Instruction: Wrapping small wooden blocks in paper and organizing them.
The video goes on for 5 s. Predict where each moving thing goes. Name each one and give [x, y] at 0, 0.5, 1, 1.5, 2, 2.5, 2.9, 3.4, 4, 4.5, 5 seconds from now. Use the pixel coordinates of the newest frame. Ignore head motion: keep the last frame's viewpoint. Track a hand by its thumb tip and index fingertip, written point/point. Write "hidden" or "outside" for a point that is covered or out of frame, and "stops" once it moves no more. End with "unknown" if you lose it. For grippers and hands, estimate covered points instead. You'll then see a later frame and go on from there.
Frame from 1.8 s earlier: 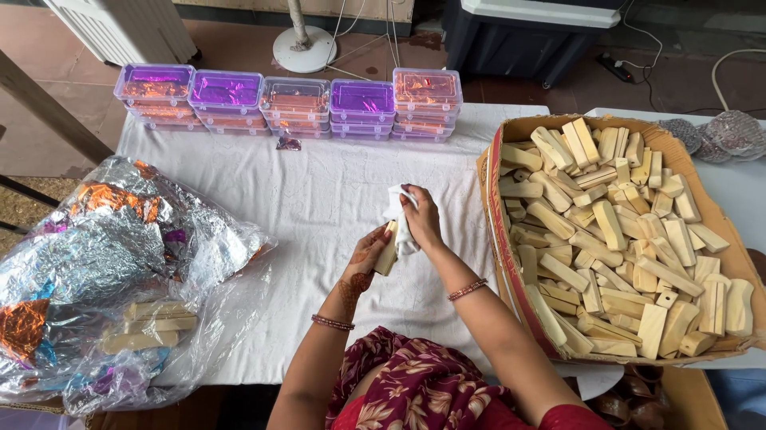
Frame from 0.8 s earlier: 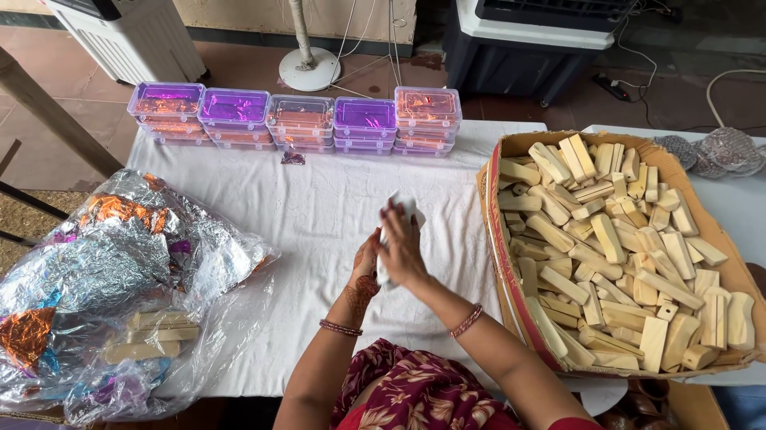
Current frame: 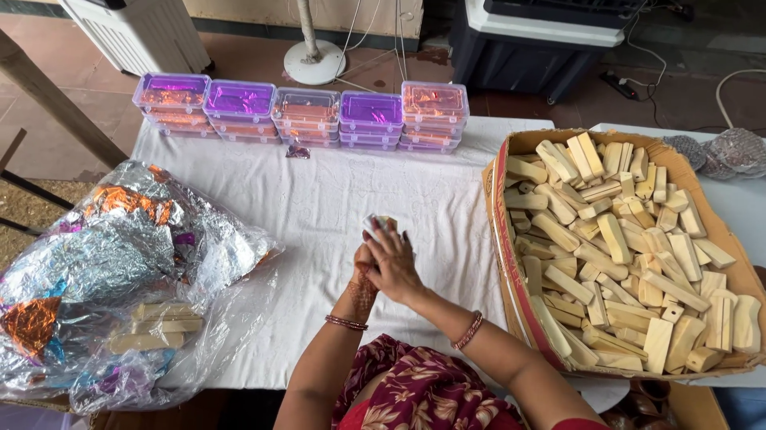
small bunch of pale wooden blocks: [383, 233] [390, 235] [391, 240] hidden hidden hidden [387, 255] [372, 242] [373, 232] [367, 234] [363, 230]
white wiping cloth: [381, 233] [370, 237] [371, 245] [392, 233] [385, 247] [390, 241] [403, 227] [383, 260] [374, 255] [366, 262] [386, 228]
left hand: [368, 238]/[387, 229] [380, 239]/[388, 227] [357, 246]/[371, 234] [371, 244]/[385, 243] [369, 238]/[385, 235] [373, 241]/[385, 238] [376, 243]/[386, 235] [357, 234]/[374, 230] [357, 231]/[378, 228] [350, 224]/[370, 218] [353, 227]/[371, 221]
right hand: [361, 260]/[368, 235] [366, 267]/[365, 240] [368, 265]/[366, 239] [371, 268]/[375, 243] [369, 258]/[368, 236] [382, 247]/[381, 224] [396, 214]/[402, 201] [380, 256]/[373, 241] [381, 264]/[371, 258] [373, 277]/[363, 270] [369, 269]/[368, 244]

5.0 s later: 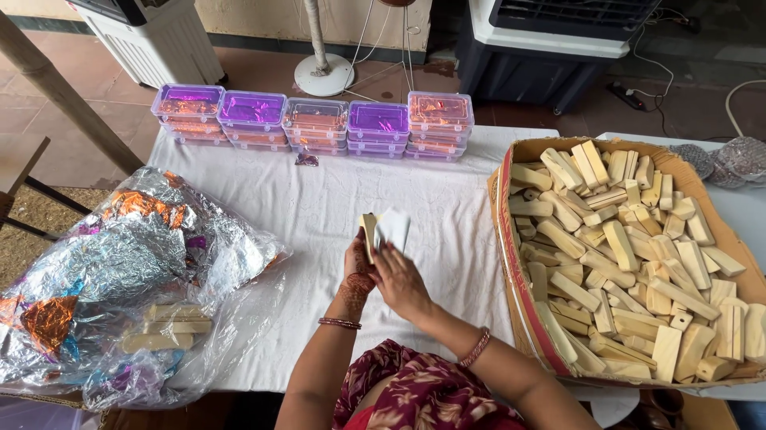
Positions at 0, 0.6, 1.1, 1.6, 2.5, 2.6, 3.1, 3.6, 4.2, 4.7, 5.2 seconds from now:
small bunch of pale wooden blocks: [370, 236] hidden hidden [369, 236] [389, 240] [386, 239] [380, 236] [393, 243] [395, 268] [382, 265] [383, 260]
white wiping cloth: [393, 234] [393, 217] [399, 208] [381, 250] [406, 271] [405, 267] [399, 251] [411, 238] [424, 230] [438, 258] [418, 238]
left hand: [361, 233]/[378, 227] [368, 233]/[382, 226] [376, 236]/[393, 228] [354, 228]/[369, 223] [380, 229]/[383, 219] [382, 230]/[382, 218] [376, 230]/[378, 220] [382, 238]/[389, 222] [393, 252]/[398, 234] [377, 282]/[366, 254] [382, 280]/[371, 249]
right hand: [376, 274]/[375, 249] [364, 245]/[380, 208] [369, 237]/[385, 199] [385, 275]/[378, 265] [402, 249]/[402, 238] [397, 258]/[396, 244] [392, 255]/[397, 240] [407, 223]/[407, 207] [436, 206]/[435, 199] [440, 264]/[433, 255] [399, 269]/[391, 250]

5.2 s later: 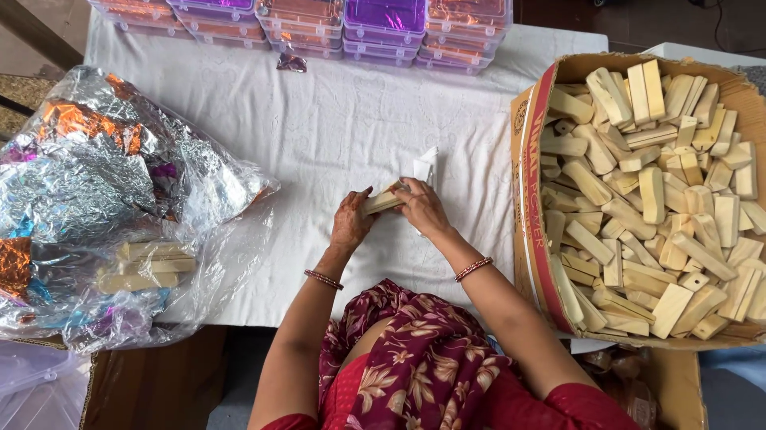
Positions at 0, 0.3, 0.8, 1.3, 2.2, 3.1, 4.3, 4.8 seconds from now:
white wiping cloth: [424, 176] [433, 197] [387, 202] [385, 194] [405, 191] [387, 184] [389, 181] [381, 182]
left hand: [382, 221]/[370, 186] [384, 227]/[380, 201] [384, 223]/[368, 179] [385, 220]/[362, 177] [399, 219]/[370, 174] [377, 213]/[363, 179] [388, 222]/[359, 178] [384, 219]/[359, 177]
right hand: [401, 209]/[393, 188] [420, 216]/[420, 189] [388, 219]/[383, 196] [389, 210]/[393, 193] [406, 203]/[410, 187] [379, 208]/[385, 190] [381, 203]/[387, 188] [376, 207]/[375, 191]

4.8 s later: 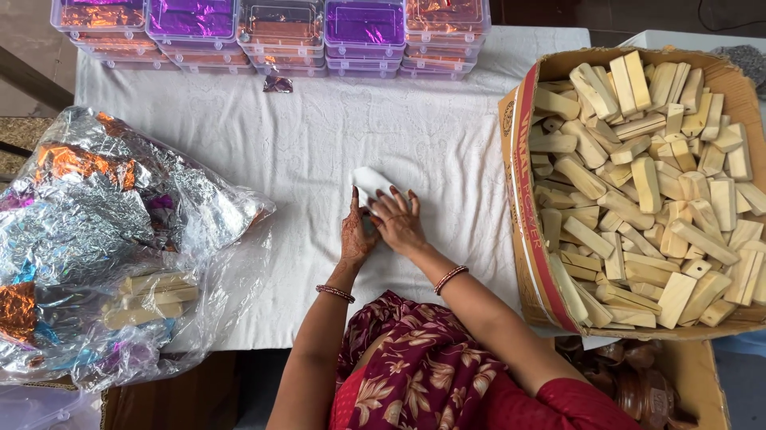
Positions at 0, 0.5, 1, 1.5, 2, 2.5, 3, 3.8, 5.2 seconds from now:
small bunch of pale wooden blocks: [389, 210] [395, 205] [386, 213] [391, 211] [388, 214] [391, 212] [395, 210] [364, 211] [390, 234]
white wiping cloth: [377, 190] [373, 193] [381, 177] [398, 176] [388, 182] [390, 192] [416, 193] [376, 214] [408, 219]
left hand: [383, 226]/[354, 186] [380, 228]/[358, 193] [387, 231]/[353, 188] [389, 231]/[353, 188] [391, 228]/[364, 186] [386, 206]/[394, 197] [382, 213]/[394, 205] [357, 202]/[363, 194] [383, 217]/[396, 214]
right hand: [373, 216]/[371, 199] [377, 216]/[371, 201] [394, 196]/[390, 187] [397, 195]/[401, 187] [393, 208]/[392, 191] [399, 212]/[392, 194] [430, 186]/[421, 189] [378, 229]/[377, 217] [394, 196]/[399, 204]

